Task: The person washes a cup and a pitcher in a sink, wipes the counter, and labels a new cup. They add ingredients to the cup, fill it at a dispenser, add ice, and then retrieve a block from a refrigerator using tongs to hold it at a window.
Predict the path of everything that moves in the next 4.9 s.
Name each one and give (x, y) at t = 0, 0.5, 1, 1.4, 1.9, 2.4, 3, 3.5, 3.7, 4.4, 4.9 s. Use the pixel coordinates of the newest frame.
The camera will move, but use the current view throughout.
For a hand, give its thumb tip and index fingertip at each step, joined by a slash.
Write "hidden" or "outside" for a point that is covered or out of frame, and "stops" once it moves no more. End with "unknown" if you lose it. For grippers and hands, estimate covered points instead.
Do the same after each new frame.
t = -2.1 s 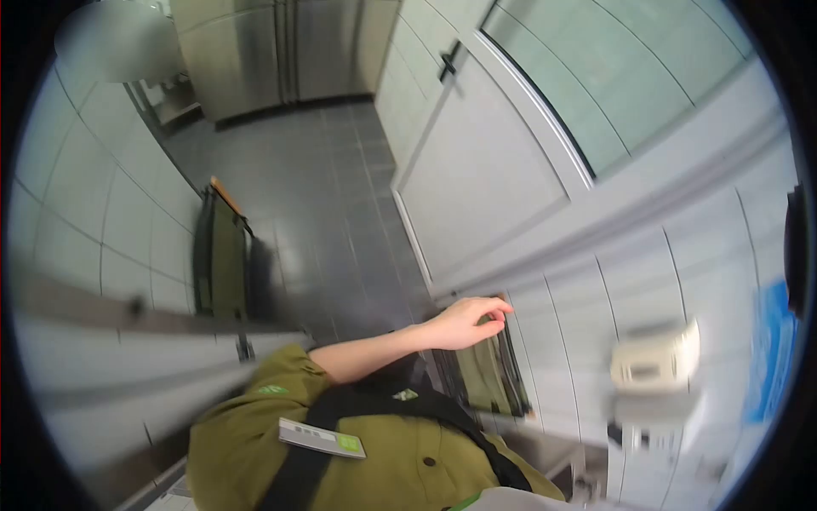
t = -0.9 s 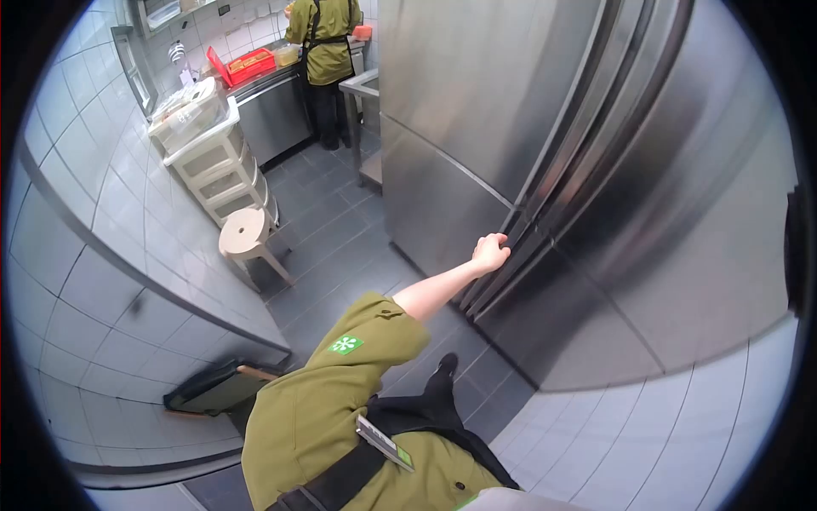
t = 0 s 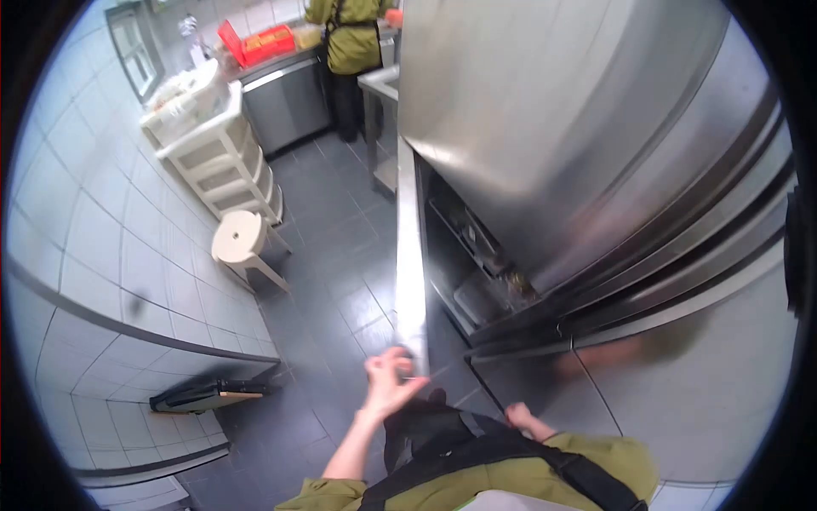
stainless steel refrigerator door: (410, 262) (312, 252) (319, 234) (317, 226) (327, 225) (328, 224) (333, 218) (334, 215) (336, 214) (332, 207) (305, 313)
metal tongs: hidden hidden hidden hidden hidden hidden hidden (519, 228) (514, 234) (409, 259) (234, 389)
brown jelly-like block: hidden hidden hidden hidden hidden hidden hidden hidden hidden (386, 229) (179, 378)
left hand: (422, 379)/(402, 348) (219, 272)/(215, 261) (262, 206)/(256, 203) (259, 203)/(255, 205) (265, 195)/(261, 195) (264, 199)/(260, 198) (265, 198)/(262, 197) (267, 197)/(263, 195) (265, 197)/(261, 194) (271, 218)/(264, 212) (218, 441)/(220, 430)
right hand: (505, 409)/(505, 414) (461, 319)/(461, 315) (478, 252)/(481, 246) (507, 214)/(517, 218) (512, 225)/(527, 231) (502, 221)/(521, 226) (518, 232)/(532, 234) (524, 234)/(520, 240) (522, 243)/(511, 245) (423, 269)/(406, 275) (262, 396)/(251, 403)

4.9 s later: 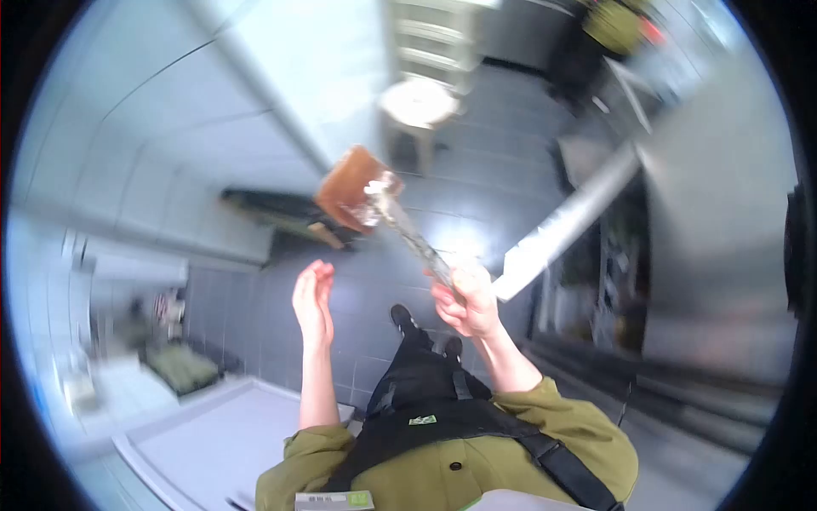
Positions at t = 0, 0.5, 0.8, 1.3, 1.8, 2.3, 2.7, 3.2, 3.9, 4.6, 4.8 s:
metal tongs: (415, 240) (128, 299) (83, 276) (72, 210) (102, 136) (128, 85) (133, 75) stops
brown jelly-like block: (354, 188) (108, 289) (70, 273) (62, 202) (97, 127) (123, 79) (127, 73) (128, 74) stops
left hand: (308, 272)/(315, 263) (182, 386)/(184, 381) (140, 359)/(141, 355) (139, 351)/(142, 350) (103, 179)/(105, 177) (112, 126)/(115, 124) (107, 103)/(110, 101) (115, 99)/(113, 99) stops
right hand: (451, 268)/(418, 264) (140, 305)/(139, 317) (91, 275)/(90, 285) (77, 213)/(76, 219) (104, 141)/(103, 143) (129, 88)/(128, 91) (136, 75)/(135, 79) stops

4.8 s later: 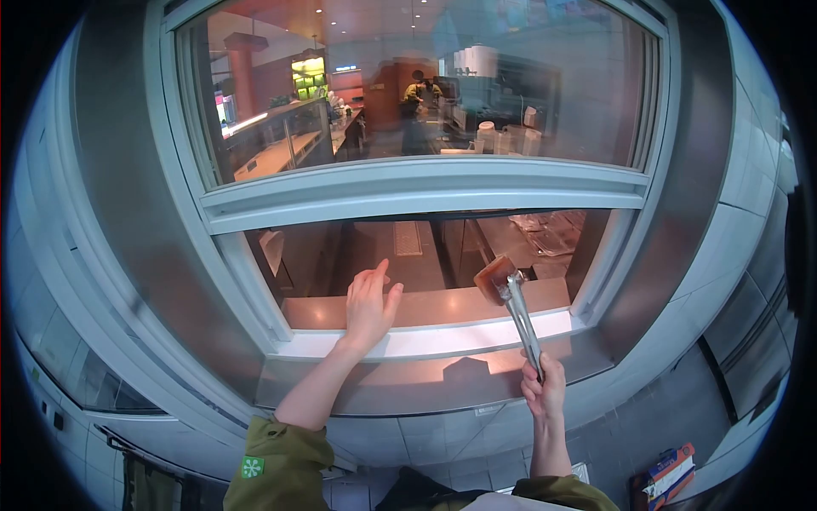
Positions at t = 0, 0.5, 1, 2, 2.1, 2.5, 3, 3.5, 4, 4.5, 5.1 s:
left hand: (399, 290)/(385, 264) (390, 280)/(374, 254) (390, 278)/(373, 251) (383, 276)/(372, 251) (382, 276)/(372, 251) (383, 276)/(374, 254) (384, 277)/(376, 257) stops

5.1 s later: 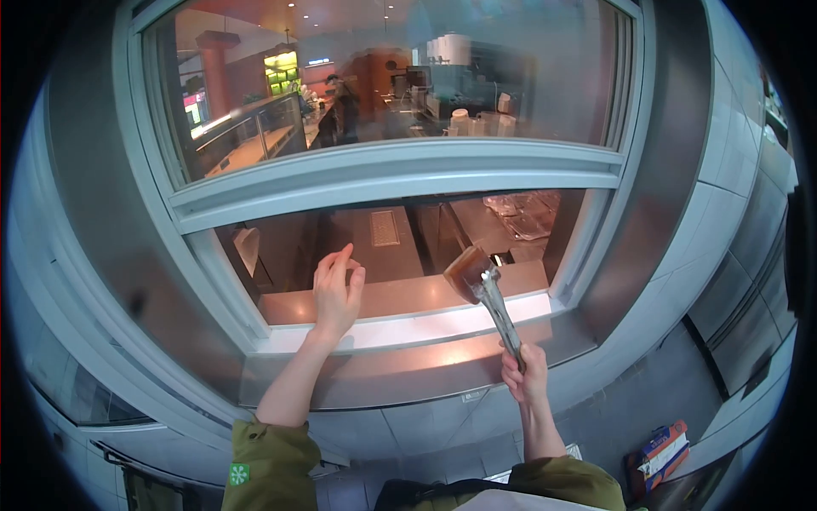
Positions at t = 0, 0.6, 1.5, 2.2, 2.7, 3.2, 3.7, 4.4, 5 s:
brown jelly-like block: (468, 273) (469, 266) (472, 262) (472, 258) (473, 258) (476, 255) (480, 257) (490, 259) (491, 259)
left hand: (359, 271)/(349, 247) (367, 275)/(361, 253) (367, 276)/(364, 255) (369, 278)/(366, 258) (371, 279)/(369, 259) (373, 280)/(370, 261) (373, 283)/(369, 263) (375, 286)/(369, 264) (400, 308)/(371, 255)

